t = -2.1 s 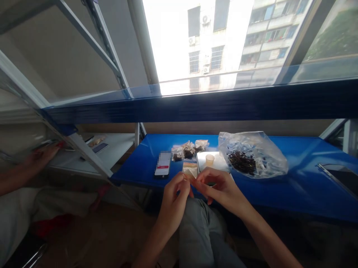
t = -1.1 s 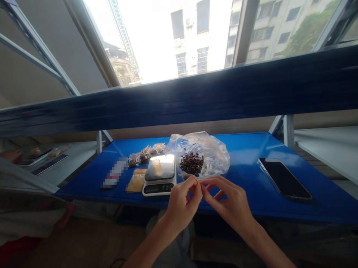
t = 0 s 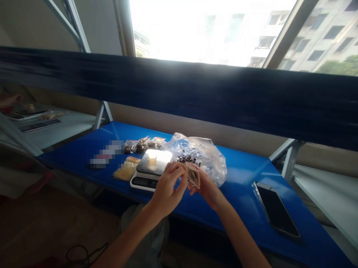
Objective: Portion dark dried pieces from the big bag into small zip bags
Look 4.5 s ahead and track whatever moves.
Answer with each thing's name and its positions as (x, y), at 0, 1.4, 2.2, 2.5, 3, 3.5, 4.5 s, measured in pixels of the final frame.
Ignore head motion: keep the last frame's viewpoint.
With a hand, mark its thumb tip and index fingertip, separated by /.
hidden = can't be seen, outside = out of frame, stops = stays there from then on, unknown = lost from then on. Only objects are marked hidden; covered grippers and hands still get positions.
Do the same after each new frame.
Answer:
small clear zip bag: (192, 176) (194, 155) (195, 154) (193, 153) (193, 155) (196, 155) (193, 156)
left hand: (185, 173)/(186, 183) (191, 150)/(194, 150) (191, 152)/(191, 149) (188, 150)/(189, 149) (191, 150)/(192, 150) (191, 153)/(190, 152) (190, 154)/(188, 151)
right hand: (193, 166)/(185, 163) (197, 151)/(195, 152) (202, 149)/(201, 150) (199, 150)/(199, 150) (199, 150)/(198, 152) (204, 149)/(203, 150) (197, 153)/(197, 154)

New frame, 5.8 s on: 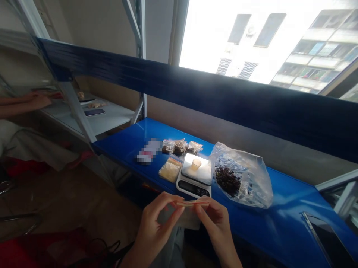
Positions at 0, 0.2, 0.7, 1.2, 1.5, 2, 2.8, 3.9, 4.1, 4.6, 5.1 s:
small clear zip bag: (187, 214) (169, 216) (162, 204) (161, 202) (163, 202) (167, 209) (162, 215) outside outside (196, 244) (181, 214)
left hand: (181, 206)/(184, 207) (165, 202)/(168, 210) (160, 198)/(164, 199) (161, 192)/(164, 197) (162, 193)/(165, 198) (169, 206)/(168, 206) (155, 204)/(158, 207) (173, 247)/(180, 257) (190, 261)/(192, 267) (179, 226)/(180, 208) (179, 203)/(184, 205)
right hand: (193, 205)/(189, 208) (180, 207)/(179, 211) (177, 197)/(173, 202) (168, 198)/(167, 201) (169, 196)/(168, 199) (173, 203)/(172, 208) (175, 200)/(172, 206) (188, 266)/outside (202, 251)/(198, 253) (204, 220)/(200, 222) (187, 205)/(187, 205)

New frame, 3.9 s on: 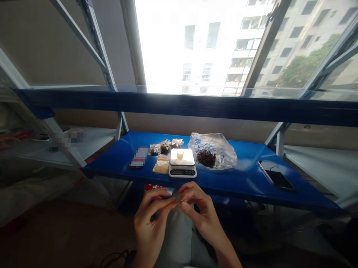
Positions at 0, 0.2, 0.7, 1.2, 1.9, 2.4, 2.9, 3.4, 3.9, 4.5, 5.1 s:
small clear zip bag: (177, 205) (183, 204) (183, 192) (172, 184) (174, 179) (174, 178) (176, 179) (163, 164) stops
small clear zip bag: (155, 150) (155, 150) (155, 150) (155, 150) (155, 150) (155, 150) (155, 150) (155, 150) (155, 150) (155, 150) (173, 178)
left hand: (170, 199)/(175, 201) (182, 202)/(184, 205) (175, 195)/(174, 185) (172, 181)/(176, 182) (171, 178)/(177, 182) (170, 177)/(176, 178) (171, 177)/(173, 181) (156, 159)/(157, 161) (160, 157)/(158, 156) (157, 152)/(158, 151) (165, 175)/(170, 176)
right hand: (179, 200)/(180, 205) (187, 194)/(187, 199) (187, 181)/(187, 185) (178, 180)/(178, 181) (179, 173)/(179, 176) (176, 175)/(175, 181) (175, 175)/(177, 180) (183, 171)/(185, 176) (189, 170)/(192, 172) (193, 169)/(196, 171) (181, 174)/(178, 175)

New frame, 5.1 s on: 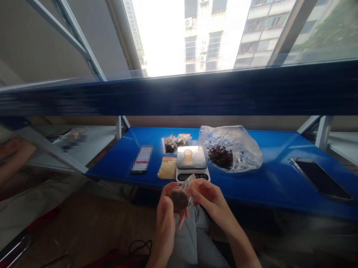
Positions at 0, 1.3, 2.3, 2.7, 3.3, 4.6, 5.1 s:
small clear zip bag: (181, 198) (186, 201) (177, 207) (174, 207) (174, 236) (230, 266) (225, 191)
left hand: (169, 194)/(176, 187) (190, 200)/(186, 218) (180, 202)/(182, 213) (178, 203)/(181, 214) (178, 220)/(181, 234) (206, 249)/(210, 266) (216, 185)/(221, 188)
right hand: (190, 189)/(187, 187) (186, 217)/(186, 204) (184, 201)/(186, 206) (181, 203)/(187, 215) (185, 220)/(190, 222) (230, 233)/(240, 232) (221, 179)/(209, 172)

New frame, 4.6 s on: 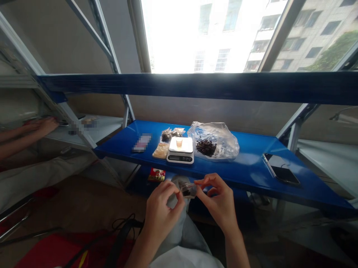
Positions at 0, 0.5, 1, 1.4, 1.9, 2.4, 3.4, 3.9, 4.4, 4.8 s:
small clear zip bag: (188, 191) (198, 161) (204, 128) (206, 133) (209, 131) (210, 131) (209, 132) (211, 133) (210, 132) (209, 140)
left hand: (178, 193)/(179, 202) (192, 155)/(196, 159) (199, 133)/(197, 128) (202, 130)/(201, 130) (201, 127)/(199, 128) (204, 124)/(204, 129) (206, 127)/(206, 129) (206, 127)/(206, 129) (199, 131)/(197, 129) (191, 152)/(196, 155)
right hand: (196, 185)/(203, 185) (199, 156)/(193, 154) (206, 130)/(209, 128) (212, 129)/(211, 130) (217, 127)/(215, 129) (215, 128)/(214, 129) (215, 129)/(213, 130) (216, 128)/(215, 128) (216, 127)/(215, 128) (217, 140)/(216, 142)

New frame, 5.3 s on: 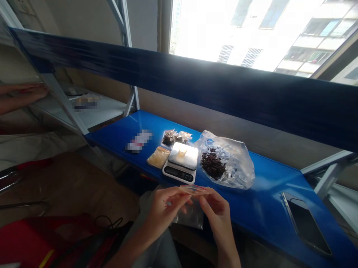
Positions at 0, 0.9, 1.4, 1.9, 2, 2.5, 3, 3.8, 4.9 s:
small clear zip bag: (190, 208) outside (171, 265) (158, 224) (156, 219) (158, 203) (154, 197) (178, 202) (209, 204)
left hand: (189, 193)/(193, 195) (156, 251)/(161, 265) (163, 248)/(163, 256) (151, 216)/(153, 221) (151, 213)/(153, 218) (156, 196)/(158, 201) (152, 189)/(154, 193) (173, 191)/(180, 193) (205, 197)/(203, 206)
right hand: (200, 194)/(197, 190) outside (189, 244)/(186, 249) (165, 213)/(163, 221) (162, 209)/(160, 217) (162, 193)/(161, 197) (156, 189)/(157, 194) (185, 195)/(183, 200) (211, 196)/(207, 204)

